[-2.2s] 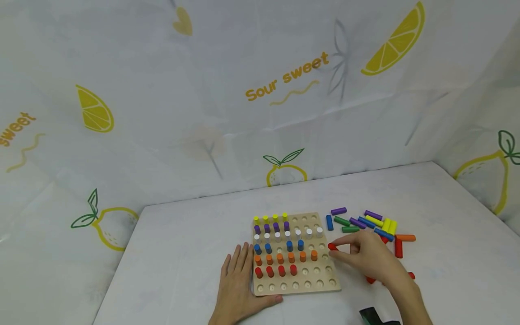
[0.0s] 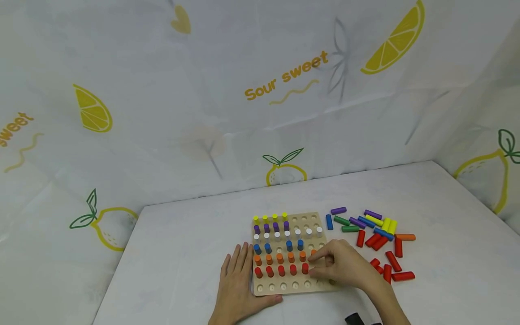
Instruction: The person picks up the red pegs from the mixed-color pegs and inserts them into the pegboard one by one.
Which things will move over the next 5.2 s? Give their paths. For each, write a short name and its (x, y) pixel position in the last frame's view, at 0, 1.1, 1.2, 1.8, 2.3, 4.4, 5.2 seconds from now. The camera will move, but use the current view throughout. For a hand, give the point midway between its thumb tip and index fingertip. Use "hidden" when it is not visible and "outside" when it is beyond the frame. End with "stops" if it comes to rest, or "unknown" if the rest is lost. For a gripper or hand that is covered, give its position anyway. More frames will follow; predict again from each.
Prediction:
red wooden peg: (361, 238) (360, 239) (360, 239) (354, 245) (352, 245) (317, 267) (317, 268)
right hand: (312, 272) (369, 238) (370, 238) (363, 252) (357, 250) (322, 274) (341, 262)

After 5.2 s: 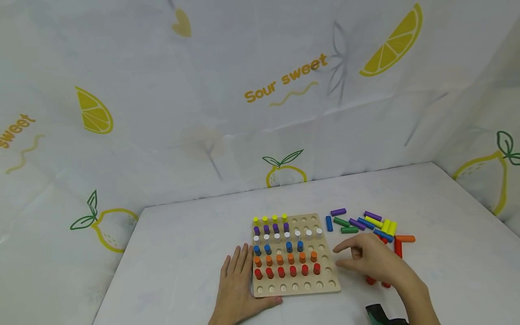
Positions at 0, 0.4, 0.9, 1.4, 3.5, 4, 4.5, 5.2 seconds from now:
red wooden peg: (372, 241) (372, 241) (372, 241) (370, 244) (330, 258) (329, 266) stops
right hand: (340, 263) (357, 255) (374, 250) (371, 250) (334, 261) (333, 269) (333, 270) (333, 273)

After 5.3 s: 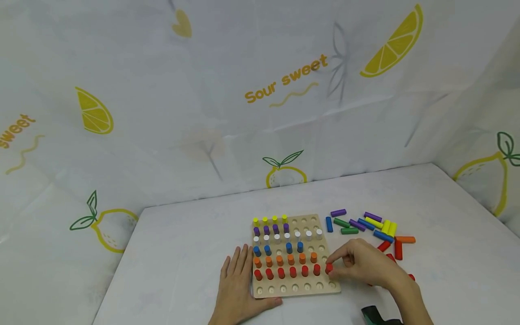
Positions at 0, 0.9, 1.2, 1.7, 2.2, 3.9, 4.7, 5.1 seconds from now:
red wooden peg: (383, 246) (383, 246) (383, 246) (383, 246) (382, 248) (366, 247) (342, 267) (333, 278)
right hand: (333, 274) (338, 270) (349, 265) (376, 255) (387, 253) (371, 252) (349, 268) (339, 279)

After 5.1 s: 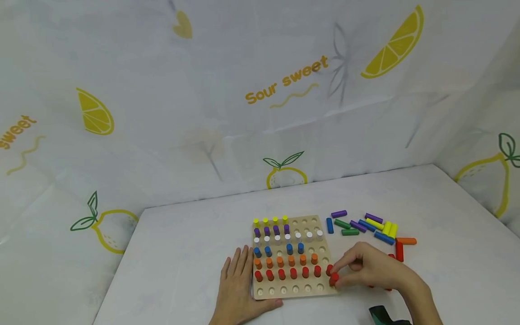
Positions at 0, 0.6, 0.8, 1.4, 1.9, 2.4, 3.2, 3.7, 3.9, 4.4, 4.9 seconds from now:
red wooden peg: (372, 270) (372, 270) (372, 270) (372, 270) (372, 270) (372, 270) (369, 268) (367, 266) (367, 265) (364, 263) (355, 261)
right hand: (340, 281) (339, 286) (338, 285) (338, 287) (344, 280) (365, 273) (370, 269) (366, 271) (365, 271) (364, 268) (360, 266)

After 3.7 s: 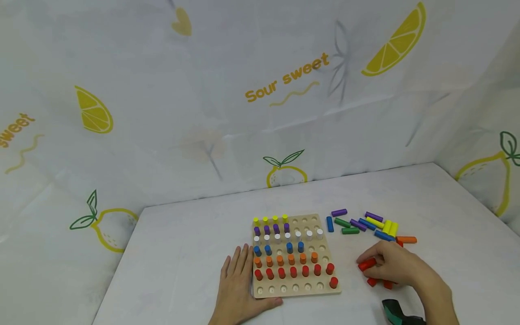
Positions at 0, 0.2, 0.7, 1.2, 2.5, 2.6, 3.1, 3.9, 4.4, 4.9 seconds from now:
red wooden peg: (367, 265) (367, 264) (364, 262) (355, 260) (321, 282) stops
right hand: (366, 270) (365, 270) (364, 267) (360, 265) (324, 285) (325, 285) (326, 289) (327, 283) (357, 270) (372, 273)

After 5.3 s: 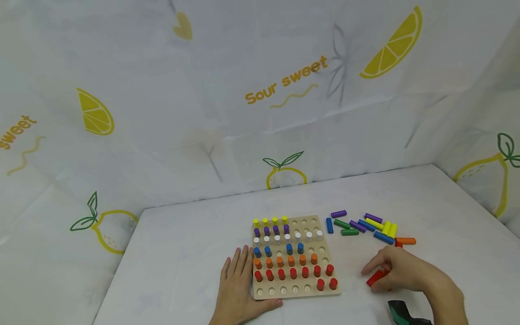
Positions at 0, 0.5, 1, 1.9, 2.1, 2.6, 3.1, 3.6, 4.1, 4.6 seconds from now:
red wooden peg: (375, 278) (373, 277) (370, 274) (345, 263) (336, 264) (321, 269) (308, 282) stops
right hand: (373, 282) (373, 284) (369, 279) (350, 268) (341, 268) (324, 274) (311, 286) (312, 291) (313, 288) (344, 274)

